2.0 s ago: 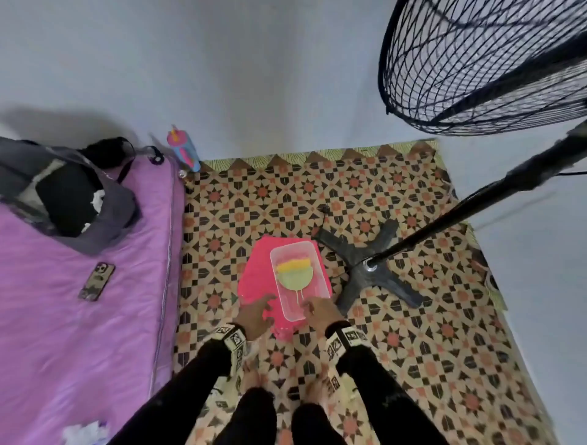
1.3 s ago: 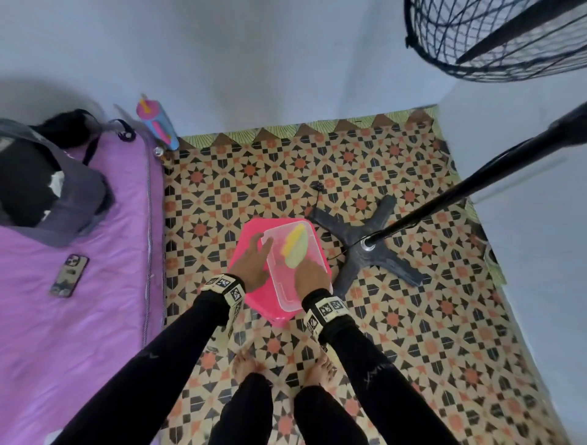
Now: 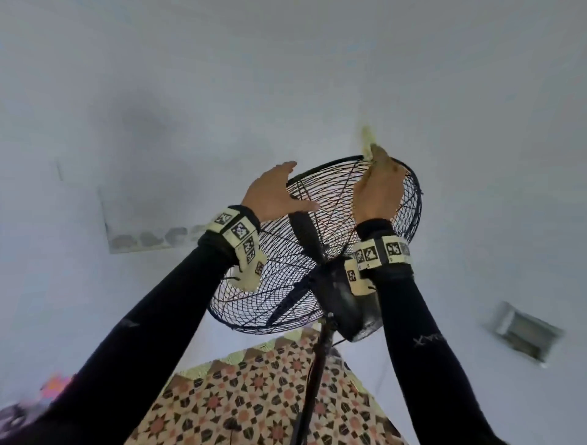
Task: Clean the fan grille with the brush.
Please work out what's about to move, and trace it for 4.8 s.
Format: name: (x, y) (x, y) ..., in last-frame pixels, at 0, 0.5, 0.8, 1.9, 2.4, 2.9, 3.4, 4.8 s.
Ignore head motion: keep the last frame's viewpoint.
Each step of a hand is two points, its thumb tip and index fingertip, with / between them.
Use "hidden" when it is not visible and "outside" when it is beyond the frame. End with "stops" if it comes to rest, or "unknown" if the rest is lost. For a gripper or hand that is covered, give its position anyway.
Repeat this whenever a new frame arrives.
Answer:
pale green brush with yellow bristles: (369, 144) (368, 144) (358, 148) (361, 163) (331, 182) (309, 207) (329, 209) (361, 232)
left hand: (320, 208)/(296, 166) (323, 219)/(296, 178) (315, 226)/(289, 184) (315, 225)/(285, 185) (315, 226)/(287, 188) (319, 228)/(288, 196) (316, 229)/(285, 190) (319, 230)/(286, 190)
right hand: (370, 178)/(375, 148) (378, 170)/(378, 143) (365, 164)/(370, 147) (359, 192)/(360, 169) (337, 218)/(331, 191) (321, 238)/(319, 212) (338, 231)/(341, 212) (369, 252)/(375, 238)

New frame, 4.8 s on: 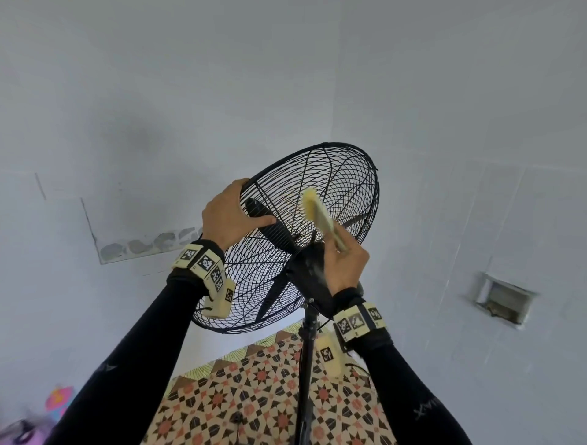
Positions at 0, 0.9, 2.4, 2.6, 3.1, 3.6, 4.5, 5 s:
pale green brush with yellow bristles: (319, 215) (327, 213) (298, 247) (327, 233) (306, 237) (304, 249) (325, 247) (312, 250)
right hand: (329, 233)/(334, 219) (320, 243)/(330, 224) (298, 263)/(305, 247) (320, 254)/(330, 242) (302, 260)/(309, 244) (305, 265)/(311, 252) (329, 257)/(349, 246) (318, 253)/(329, 242)

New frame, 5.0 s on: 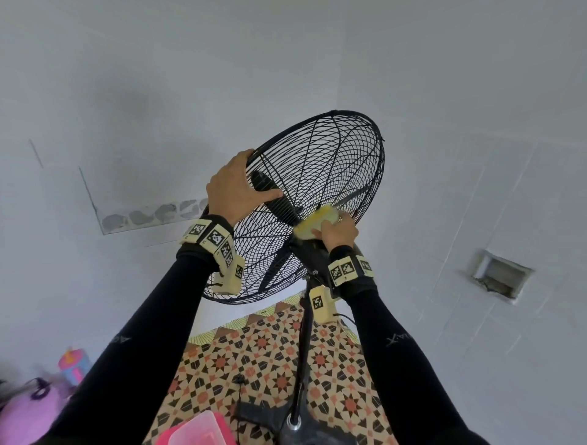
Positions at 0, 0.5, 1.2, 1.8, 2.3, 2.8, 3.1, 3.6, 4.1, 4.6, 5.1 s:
pale green brush with yellow bristles: (316, 222) (316, 224) (290, 170) (274, 171) (301, 200) (311, 219) (325, 182) (299, 202) (301, 205) (304, 200) (314, 224)
left hand: (285, 189)/(252, 152) (284, 192)/(250, 153) (285, 191)/(252, 156) (278, 199)/(249, 155) stops
right hand: (323, 225)/(334, 215) (325, 229)/(340, 217) (280, 134)/(284, 139) (279, 189)/(275, 153) (311, 225)/(304, 198) (316, 214)/(312, 195) (335, 199)/(347, 184) (313, 218)/(313, 209) (313, 223)/(314, 213) (312, 231)/(313, 211) (314, 243)/(319, 228)

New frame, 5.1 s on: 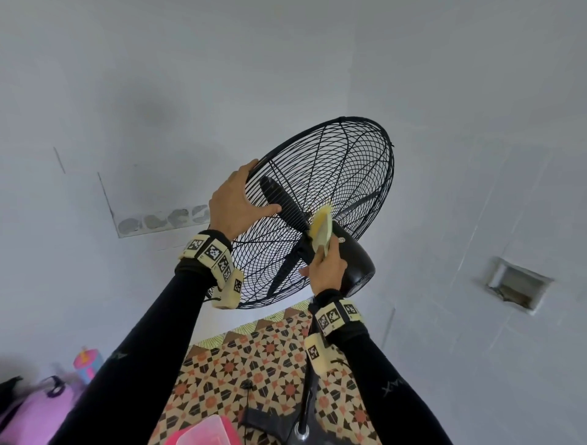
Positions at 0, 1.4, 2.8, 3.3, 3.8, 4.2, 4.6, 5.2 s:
pale green brush with yellow bristles: (322, 229) (318, 214) (212, 241) (231, 206) (269, 192) (268, 195) (283, 199) (261, 237)
left hand: (282, 206)/(254, 162) (282, 207)/(256, 162) (237, 257)/(222, 221) (239, 258)/(220, 217) (246, 255)/(220, 221) (246, 253)/(218, 222) (248, 255)/(217, 224) (246, 259)/(215, 226)
right hand: (322, 248)/(327, 233) (317, 242)/(323, 222) (240, 268)/(201, 248) (251, 242)/(228, 209) (277, 236)/(270, 197) (275, 236)/(261, 199) (287, 240)/(283, 201) (284, 262)/(265, 241)

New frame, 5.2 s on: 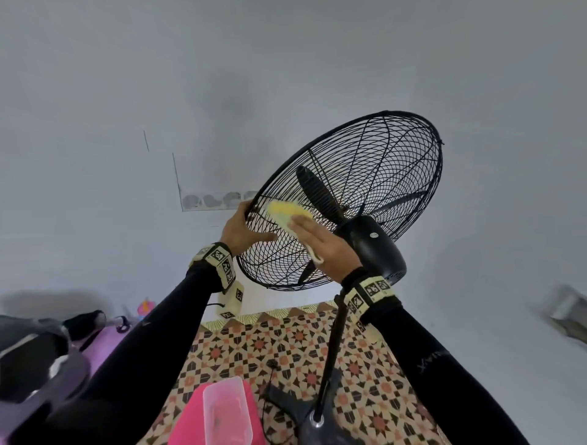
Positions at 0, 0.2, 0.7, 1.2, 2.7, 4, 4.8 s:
pale green brush with yellow bristles: (291, 217) (303, 204) (330, 193) (292, 226) (302, 239) (340, 215) (340, 221)
left hand: (277, 237)/(255, 205) (277, 236)/(254, 205) (284, 192)/(266, 197) (285, 163)/(283, 170) (285, 168)/(283, 176) stops
right hand: (310, 244)/(293, 221) (314, 233)/(308, 212) (346, 217)/(349, 209) (304, 260)/(293, 229) (319, 264)/(307, 242) (343, 244)/(344, 221) (343, 247)/(343, 225)

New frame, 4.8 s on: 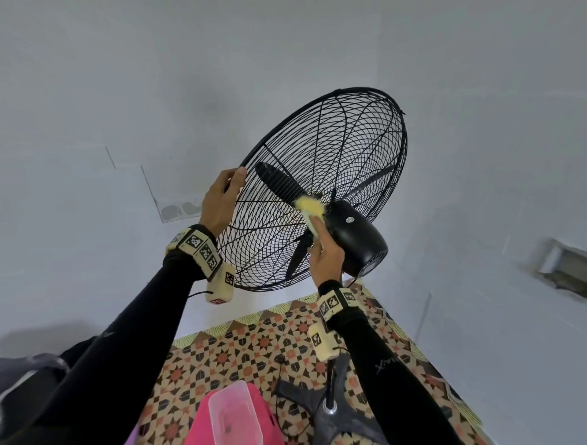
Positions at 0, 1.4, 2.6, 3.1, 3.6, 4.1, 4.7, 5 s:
pale green brush with yellow bristles: (310, 212) (313, 229) (292, 241) (266, 238) (243, 241) (292, 231) (269, 238) (206, 229)
left hand: (242, 167)/(245, 173) (242, 171)/(244, 174) (215, 215)/(224, 214) (213, 217)/(224, 214) (212, 220)/(225, 216) (209, 220)/(225, 218) (209, 217)/(225, 215) (204, 219)/(226, 215)
right hand: (318, 238)/(314, 216) (313, 240)/(332, 213) (307, 256)/(305, 247) (279, 249)/(281, 241) (256, 234)/(256, 243) (299, 240)/(311, 240) (273, 247)/(276, 247) (214, 235)/(209, 225)

